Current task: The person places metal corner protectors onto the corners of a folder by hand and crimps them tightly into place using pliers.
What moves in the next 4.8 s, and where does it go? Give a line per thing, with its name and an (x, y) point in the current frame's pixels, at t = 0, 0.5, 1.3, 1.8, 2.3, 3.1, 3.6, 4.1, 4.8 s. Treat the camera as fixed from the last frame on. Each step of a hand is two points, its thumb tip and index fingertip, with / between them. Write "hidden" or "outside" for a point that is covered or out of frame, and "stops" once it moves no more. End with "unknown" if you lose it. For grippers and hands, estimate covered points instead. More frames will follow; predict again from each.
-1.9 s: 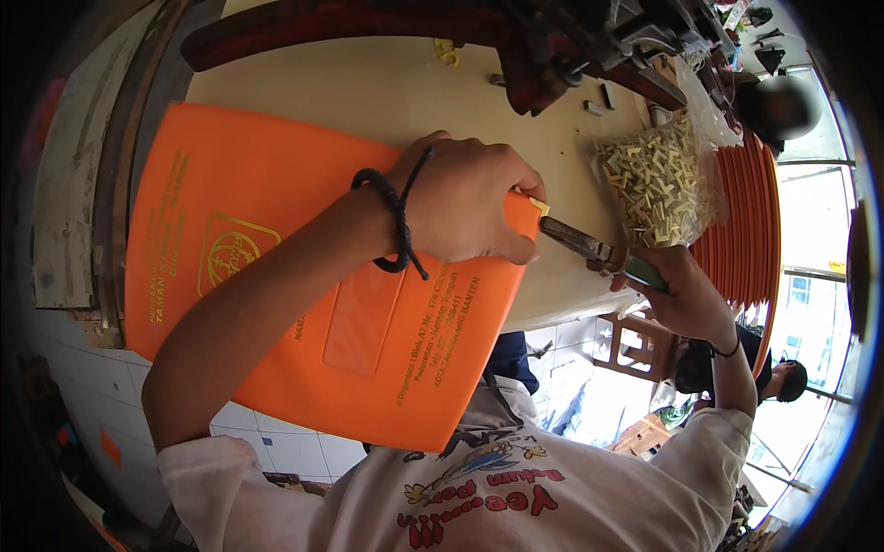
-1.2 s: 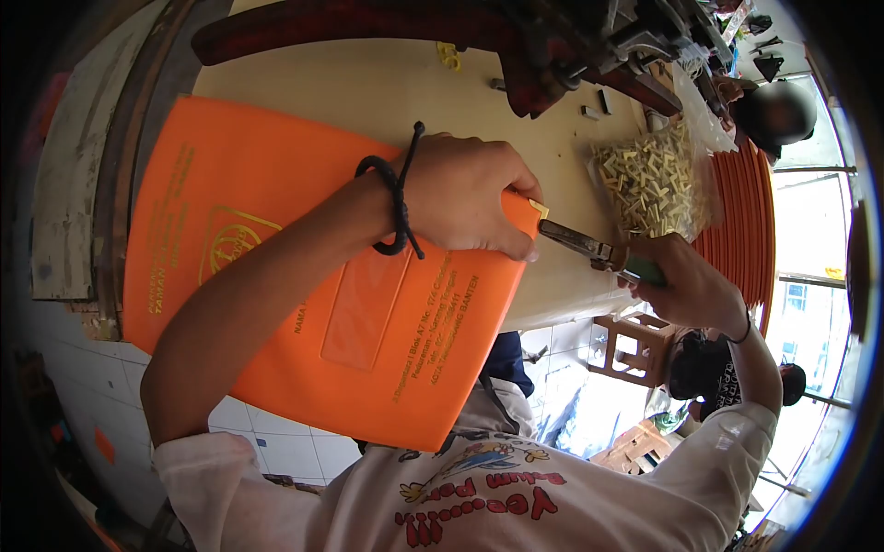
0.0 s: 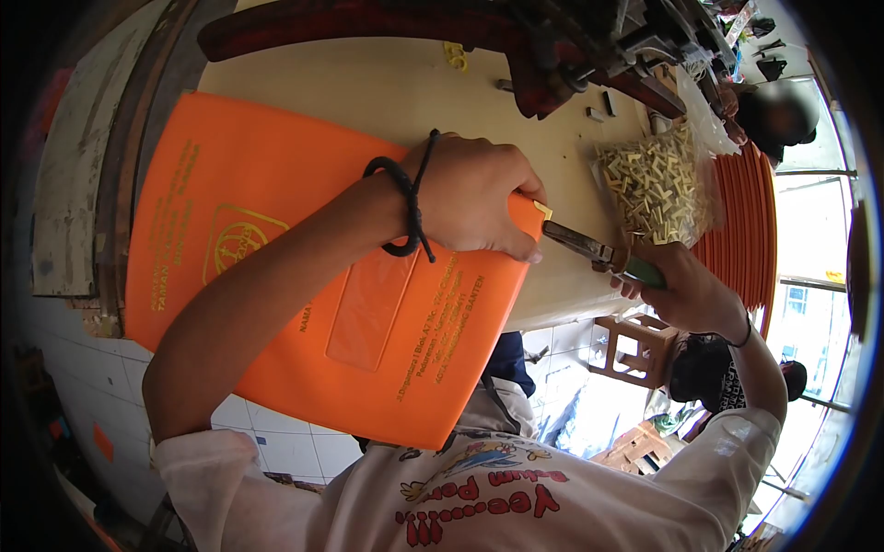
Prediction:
orange folder with gold print: (318, 262) (321, 264) (322, 264) (322, 265) (323, 266) (326, 267) (331, 277) stops
right hand: (645, 285)/(619, 273) (653, 289)/(624, 279) (656, 289)/(626, 277) (653, 288)/(625, 275) (648, 283)/(621, 265) (642, 279)/(621, 253) (630, 280)/(616, 277) (648, 293)/(621, 287) (639, 289)/(611, 273)

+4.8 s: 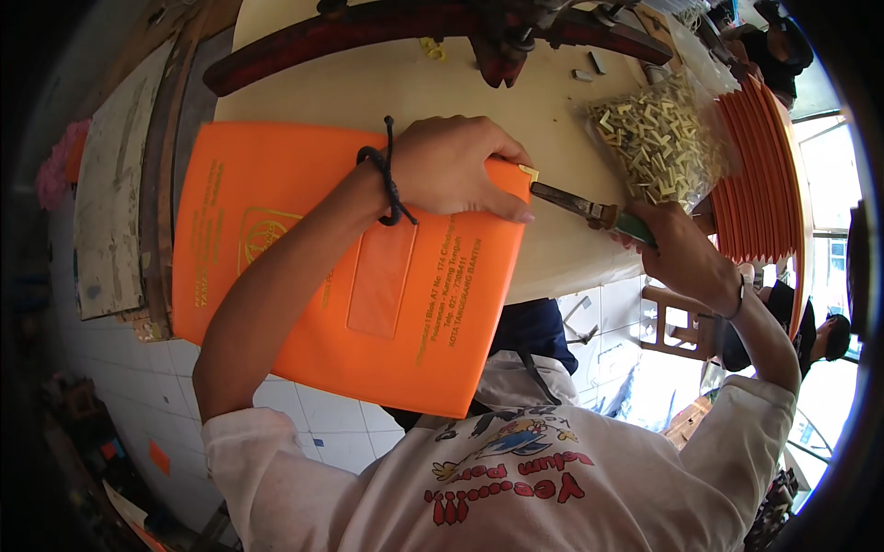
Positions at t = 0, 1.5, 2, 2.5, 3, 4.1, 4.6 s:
orange folder with gold print: (343, 259) (351, 331) (350, 350) (323, 336) (312, 311) (309, 274) (304, 293)
green-handled pliers: (604, 215) (568, 165) stops
gold metal corner protector: (530, 172) (544, 308) (527, 329) (510, 342) (494, 359) (470, 376) (472, 371)
gold metal corner protector: hidden (250, 119) (260, 137) (254, 133) (307, 95) hidden hidden
left hand: (526, 219)/(511, 167) (526, 330)/(534, 287) (486, 375)/(475, 337) (426, 421)/(350, 412) (392, 419)/(323, 382) (372, 408)/(325, 359) (450, 384)/(458, 361)
right hand: (652, 241)/(621, 228) (566, 297)/(561, 272) (525, 350)/(521, 313) (511, 358)/(508, 331) (492, 373)/(486, 350) (483, 388)/(470, 374) (472, 389)/(462, 355)

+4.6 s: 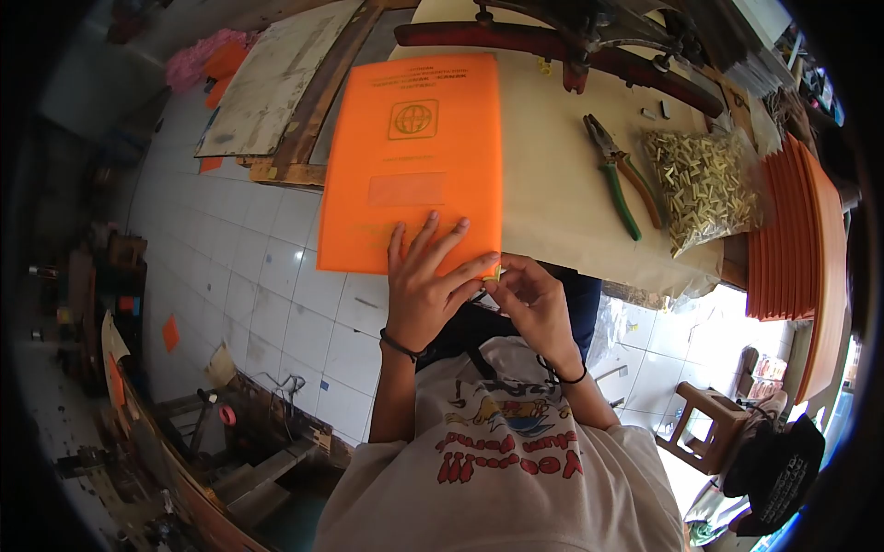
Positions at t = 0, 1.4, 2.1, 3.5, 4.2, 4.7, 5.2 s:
orange folder with gold print: (412, 160) (404, 166) (384, 180) (362, 151) (372, 123) stops
gold metal corner protector: (496, 275) (471, 299) hidden hidden hidden hidden hidden
gold metal corner protector: hidden hidden (539, 148) (509, 210) (473, 202) (478, 193) (479, 193)
left hand: (475, 282)/(489, 253) (453, 296)/(465, 303) (324, 303)/(339, 300) (247, 218)/(257, 223) (277, 135)/(271, 157) (254, 162)/(254, 156) (426, 176)/(437, 160)
right hand: (489, 288)/(494, 263) (488, 260)/(481, 258) (541, 169)/(550, 142) (503, 217)/(521, 198) (470, 214)/(488, 188) (471, 206)/(491, 185) (475, 204)/(489, 187)

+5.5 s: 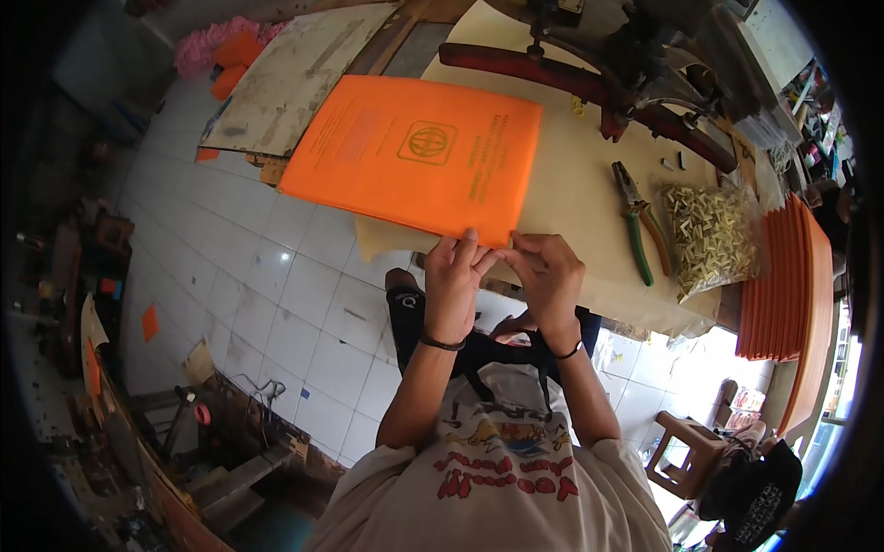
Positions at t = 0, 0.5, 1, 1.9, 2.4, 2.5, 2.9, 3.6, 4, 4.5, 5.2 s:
orange folder with gold print: (412, 152) (427, 177) (471, 179) (498, 181) (476, 182) (474, 184) (453, 180) (432, 163) (429, 168) (429, 172) (421, 173)
green-handled pliers: (637, 211) (637, 211) (637, 211) (637, 211) (637, 211) (637, 211) (636, 210) (567, 330) (563, 342) (566, 325) (565, 322)
gold metal corner protector: hidden hidden (333, 243) (377, 253) (347, 246) (340, 247) hidden hidden hidden hidden hidden
gold metal corner protector: (510, 243) (523, 288) (578, 273) (580, 270) (581, 275) (579, 280) (527, 302) (490, 286) (488, 284) (500, 287) (499, 287)
left hand: (471, 228)/(483, 217) (483, 264)/(498, 254) (558, 261)/(563, 249) (556, 255)/(556, 242) (559, 261)/(559, 247) (552, 264)/(554, 250) (497, 269)/(500, 255) (475, 273)/(482, 266) (473, 276)/(482, 266) (481, 271)/(484, 268) (478, 271)/(485, 266)
right hand: (503, 254)/(518, 239) (512, 296)/(528, 276) (569, 286)/(580, 264) (577, 284)/(586, 260) (571, 284)/(583, 264) (584, 286)/(599, 265) (628, 247)/(647, 221) (569, 368)/(555, 364) (569, 381)/(545, 368) (582, 361)/(552, 337) (584, 361)/(552, 333)

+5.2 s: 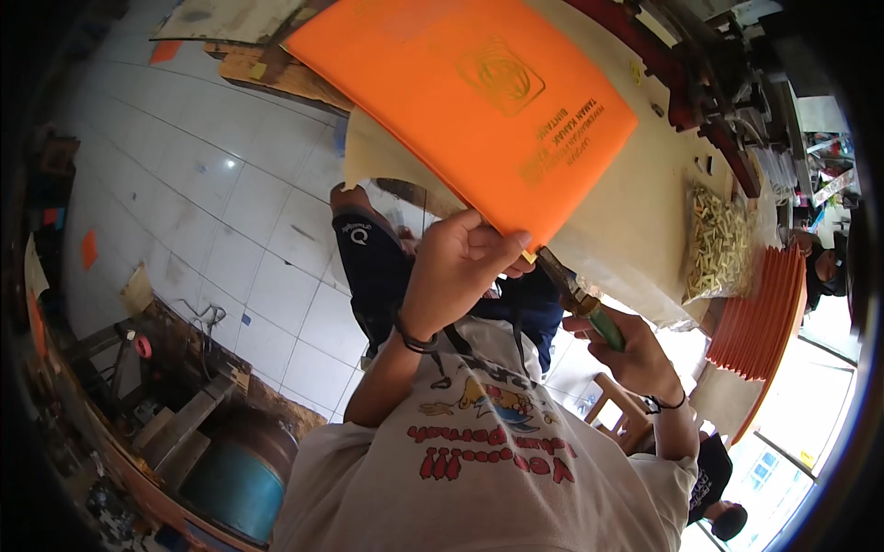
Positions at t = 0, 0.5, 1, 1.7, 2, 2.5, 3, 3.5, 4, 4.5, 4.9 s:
left hand: (524, 238)/(525, 230) (532, 256)/(525, 237) (514, 241)/(519, 226) (529, 260)/(520, 231) (527, 255)/(520, 232) (526, 260)/(519, 234) (525, 258)/(519, 233) stops
right hand: (600, 350)/(572, 315) (598, 347)/(574, 313) (596, 348)/(575, 315) (597, 350)/(569, 308) (599, 351)/(566, 310) (603, 350)/(571, 319) (600, 350)/(569, 289) (607, 347)/(571, 310) (607, 346)/(570, 310) (601, 343)/(571, 314) (599, 346)/(572, 321)

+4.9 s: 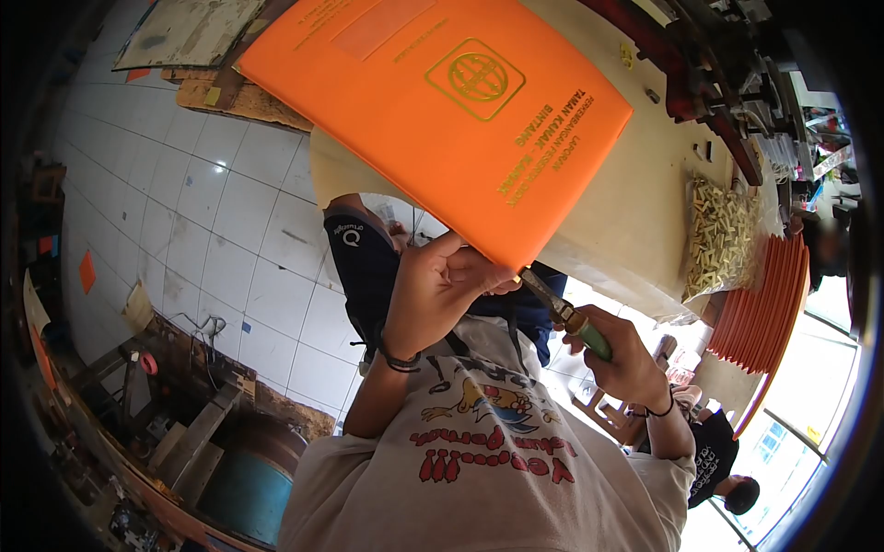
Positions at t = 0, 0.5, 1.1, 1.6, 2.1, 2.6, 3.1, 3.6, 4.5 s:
orange folder with gold print: (443, 91) (444, 92) (446, 90) (452, 92) (456, 84) (458, 80) (457, 80) (457, 89) (453, 99)
green-handled pliers: (570, 316) (569, 323) (576, 318) (600, 273) (579, 251) (578, 239) (581, 239) (549, 340) (583, 318)
gold metal corner protector: (517, 276) (516, 277) (520, 276) (523, 277) (520, 275) (515, 271) (517, 269) (523, 269) (534, 264)
left hand: (507, 274)/(505, 247) (508, 264)/(509, 240) (509, 265)/(509, 241) (509, 266)/(506, 242) (506, 261)/(508, 247) (496, 246)/(508, 249) (498, 250)/(509, 250) (510, 256)/(503, 266) (522, 250)/(522, 256)
right hand: (594, 355)/(565, 332) (594, 370)/(555, 337) (590, 365)/(559, 330) (535, 321)/(569, 267) (511, 283)/(545, 239) (510, 283)/(547, 244) (512, 281)/(550, 240) (547, 390)/(530, 365) (593, 360)/(570, 319)

